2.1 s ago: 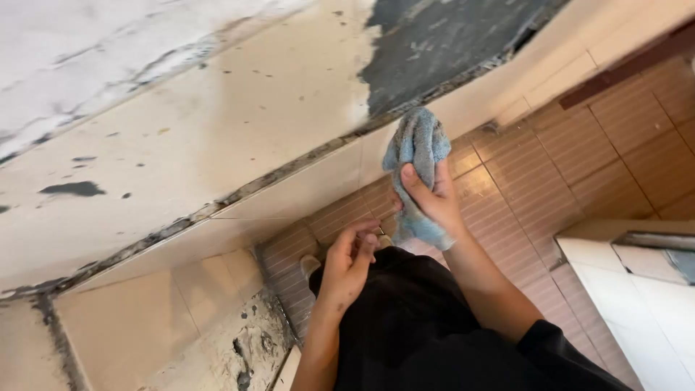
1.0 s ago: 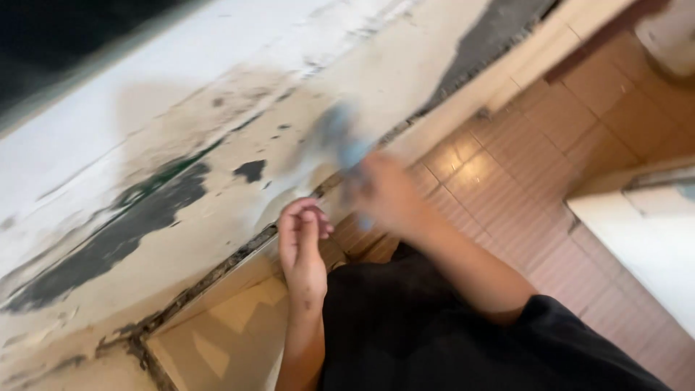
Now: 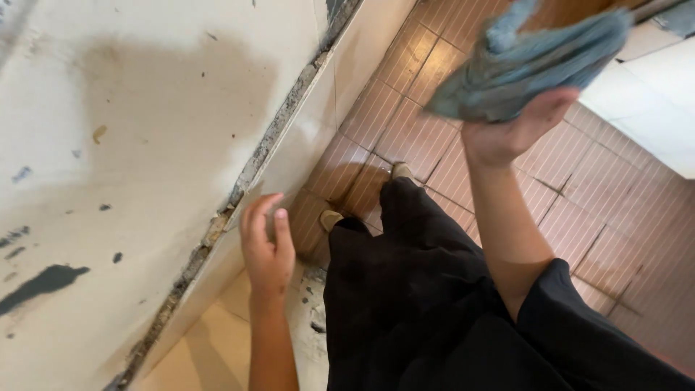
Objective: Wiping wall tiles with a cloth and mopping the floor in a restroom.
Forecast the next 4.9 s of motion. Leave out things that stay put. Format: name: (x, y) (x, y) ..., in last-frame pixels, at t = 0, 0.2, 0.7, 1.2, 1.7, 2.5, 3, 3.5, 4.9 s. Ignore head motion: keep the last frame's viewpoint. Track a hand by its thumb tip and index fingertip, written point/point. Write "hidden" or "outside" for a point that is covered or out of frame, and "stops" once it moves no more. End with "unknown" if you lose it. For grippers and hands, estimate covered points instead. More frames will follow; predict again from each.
blue cloth: (527, 71) (516, 17) (397, 67) (350, 117) (339, 136) (337, 140) (339, 140) (339, 133) (338, 131)
left hand: (280, 211)/(280, 197) (286, 208)/(276, 193) (283, 182)/(278, 178) (293, 193)/(287, 188) (292, 192)/(287, 186) (290, 188)/(290, 182) (286, 186)/(290, 179) stops
right hand: (555, 101)/(553, 51) (553, 44)/(548, 3) (388, 87)/(409, 63) (339, 119)/(340, 119) (340, 136)/(339, 138) (339, 143)/(336, 143) (336, 142)/(334, 144) (336, 136)/(333, 137) (333, 136)/(333, 140)

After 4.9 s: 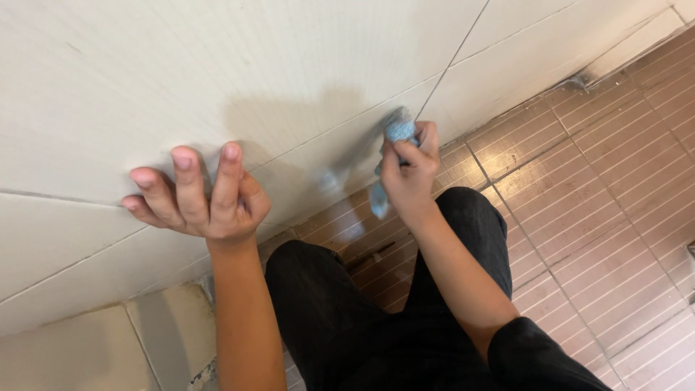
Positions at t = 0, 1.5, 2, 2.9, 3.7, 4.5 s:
blue cloth: (399, 136) (392, 147) (407, 126) (397, 138) (392, 151) (396, 144)
left hand: (219, 161)/(232, 143) (222, 162)/(226, 136) (222, 162)/(230, 139) (229, 165)/(231, 137) (233, 171)/(239, 144) (232, 171)/(242, 146)
right hand: (384, 141)/(381, 148) (381, 151)/(379, 149) (391, 134)/(389, 142) (386, 147)/(386, 152) (388, 158)/(385, 157) (388, 151)/(386, 152)

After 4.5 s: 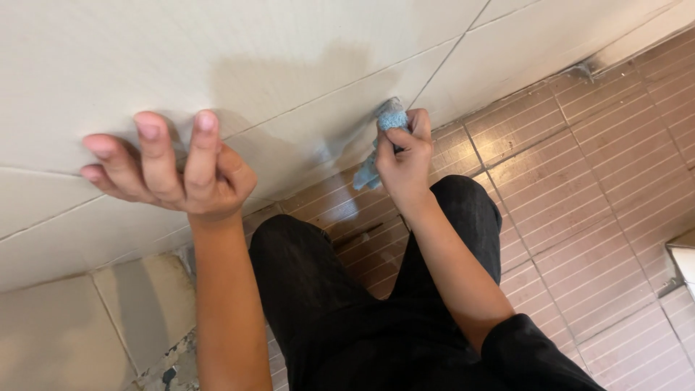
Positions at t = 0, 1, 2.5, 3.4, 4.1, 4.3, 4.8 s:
blue cloth: (390, 124) (327, 143) (391, 134) (356, 95) (173, 176) (294, 77) outside
left hand: (199, 141)/(210, 113) (197, 131)/(215, 107) (193, 131)/(216, 111) (213, 135)/(228, 111) (244, 177)/(230, 162) (239, 175)/(237, 160) (237, 179)/(235, 169)
right hand: (381, 130)/(378, 132) (324, 150)/(316, 152) (393, 105)/(393, 117) (332, 86)/(339, 87) (149, 190)/(167, 184) (196, 52)/(210, 59) unknown

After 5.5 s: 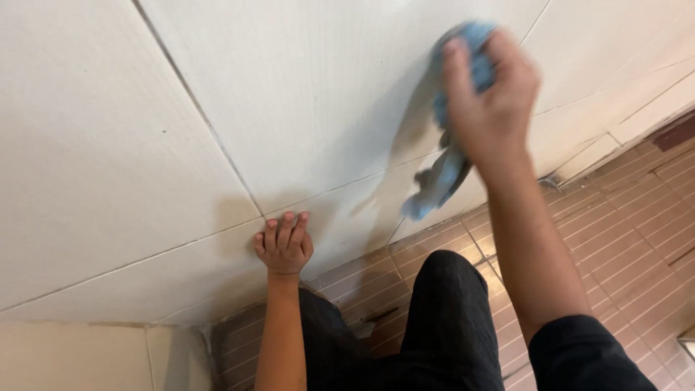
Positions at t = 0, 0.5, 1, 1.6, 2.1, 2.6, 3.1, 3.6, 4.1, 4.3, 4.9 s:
blue cloth: (462, 92) (475, 100) (420, 94) (396, 111) (375, 154) (338, 179) (311, 198) (231, 266) (229, 275) (346, 224) (399, 184)
left hand: (297, 225)/(304, 212) (297, 225)/(306, 210) (298, 230)/(305, 216) (295, 200)/(303, 186) (289, 206)/(300, 189) (291, 254)/(303, 247) (251, 336)/(255, 328) (276, 341)/(281, 334) (269, 339)/(274, 330) (273, 328)/(277, 320) (368, 233)/(364, 220)
right hand: (457, 48)/(451, 60) (512, 13)/(498, 37) (407, 86)/(422, 102) (376, 3)/(383, 19) outside/(406, 43) unknown

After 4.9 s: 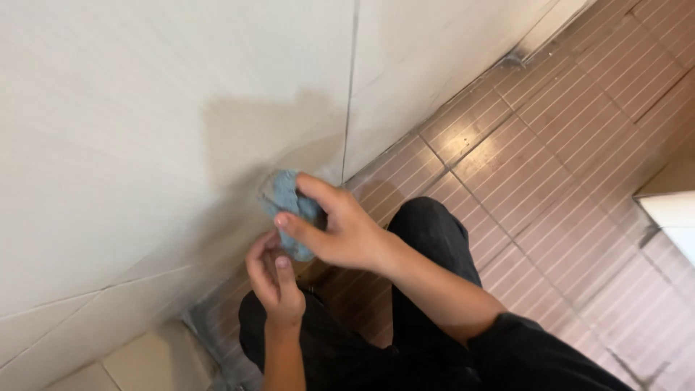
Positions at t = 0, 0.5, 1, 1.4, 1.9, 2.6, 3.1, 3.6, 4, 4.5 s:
blue cloth: (291, 206) (371, 229) hidden hidden hidden hidden hidden hidden hidden hidden
left hand: (281, 257)/(274, 239) (333, 266)/(308, 249) unknown
right hand: (280, 219)/(288, 209) (344, 263)/(344, 244) unknown

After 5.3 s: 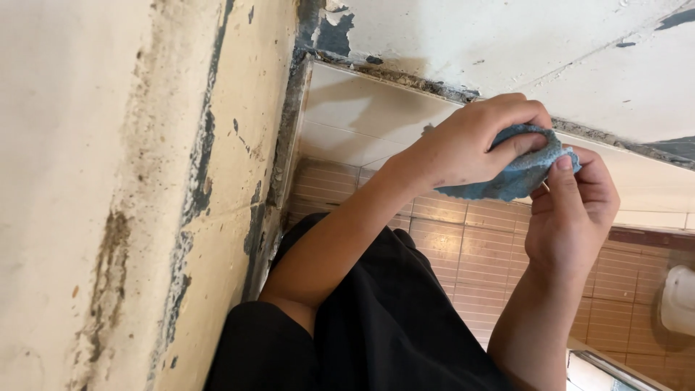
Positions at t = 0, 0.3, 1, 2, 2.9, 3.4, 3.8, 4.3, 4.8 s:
blue cloth: (519, 166) (524, 161) (523, 166) (520, 164) (509, 164) (491, 160) (468, 150) (486, 158) (485, 169)
left hand: (539, 144)/(545, 135) (544, 146)/(543, 137) (551, 150)/(545, 141) (549, 147)/(542, 137) (544, 145)/(537, 137) (523, 130)/(519, 123) (501, 128)/(492, 126) (520, 144)/(506, 143) (522, 143)/(511, 141)
right hand: (568, 160)/(555, 155) (563, 159)/(552, 150) (560, 161)/(546, 164) (551, 160)/(539, 158) (541, 160)/(526, 157) (527, 160)/(515, 156) (518, 162)/(506, 156) (504, 156)/(515, 145) (490, 174)/(482, 164)

